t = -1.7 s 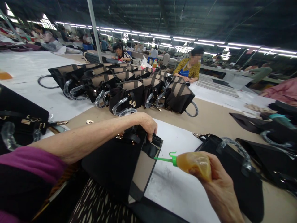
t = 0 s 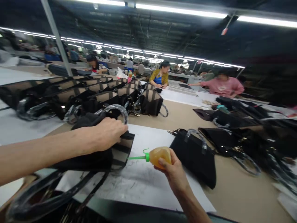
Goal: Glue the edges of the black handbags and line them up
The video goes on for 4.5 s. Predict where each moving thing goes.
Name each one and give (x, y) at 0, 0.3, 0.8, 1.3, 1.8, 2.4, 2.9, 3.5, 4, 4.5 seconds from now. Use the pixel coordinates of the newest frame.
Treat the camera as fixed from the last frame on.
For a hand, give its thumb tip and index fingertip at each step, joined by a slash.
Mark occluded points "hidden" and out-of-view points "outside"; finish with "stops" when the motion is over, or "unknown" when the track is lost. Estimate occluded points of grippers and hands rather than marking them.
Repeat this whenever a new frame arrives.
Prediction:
glue squeeze bottle with green nozzle: (159, 157) (156, 155) (149, 148) (148, 154) (147, 156) (148, 161) (145, 169) (141, 183) (144, 181) (143, 188)
black handbag with wrapped handles: (97, 150) (100, 149) (100, 150) (97, 156) (92, 164) (89, 168) (89, 171) (91, 172) stops
left hand: (118, 137)/(120, 136) (117, 137)/(119, 135) (116, 137)/(118, 136) (113, 144)/(117, 140) (100, 156)/(113, 148) (95, 161)/(112, 150) (94, 163)/(112, 151) (98, 162)/(111, 152) (95, 165)/(112, 152) (95, 164)/(113, 152)
right hand: (160, 158)/(161, 151) (157, 154)/(159, 149) (147, 149)/(153, 142) (147, 153)/(151, 148) (146, 156)/(149, 151) (147, 159)/(149, 154) (144, 168)/(145, 162) (140, 184)/(142, 175) (142, 180)/(144, 173) (141, 187)/(145, 178)

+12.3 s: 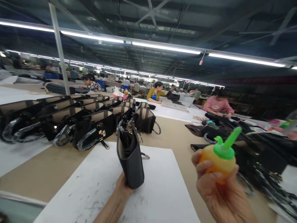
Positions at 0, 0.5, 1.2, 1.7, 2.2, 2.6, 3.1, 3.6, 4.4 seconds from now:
glue squeeze bottle with green nozzle: (218, 162) (166, 142) (170, 149) (171, 150) (149, 146) (144, 146) (146, 149) (143, 149) (174, 169)
black handbag with wrapped handles: hidden (134, 156) (138, 167) (137, 170) (107, 197) (94, 195) (103, 196) (107, 192) (91, 197)
right hand: (232, 170)/(205, 153) (173, 138)/(166, 134) (177, 145)/(172, 142) (177, 146)/(172, 142) (153, 144)/(150, 139) (147, 143)/(145, 137) (148, 144)/(146, 139) (146, 144)/(142, 141) (172, 167)/(169, 161)

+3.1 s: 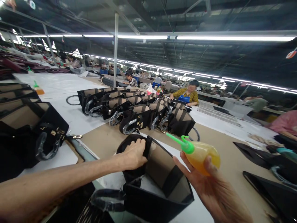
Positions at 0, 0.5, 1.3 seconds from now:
glue squeeze bottle with green nozzle: (202, 157) (198, 155) (237, 195)
black handbag with wrapped handles: (157, 183) (156, 181) (145, 178)
left hand: (146, 162)/(145, 151) (150, 152)/(146, 149) (160, 141)/(164, 146)
right hand: (208, 152)/(199, 145) (205, 151)/(196, 146) (239, 193)/(226, 182)

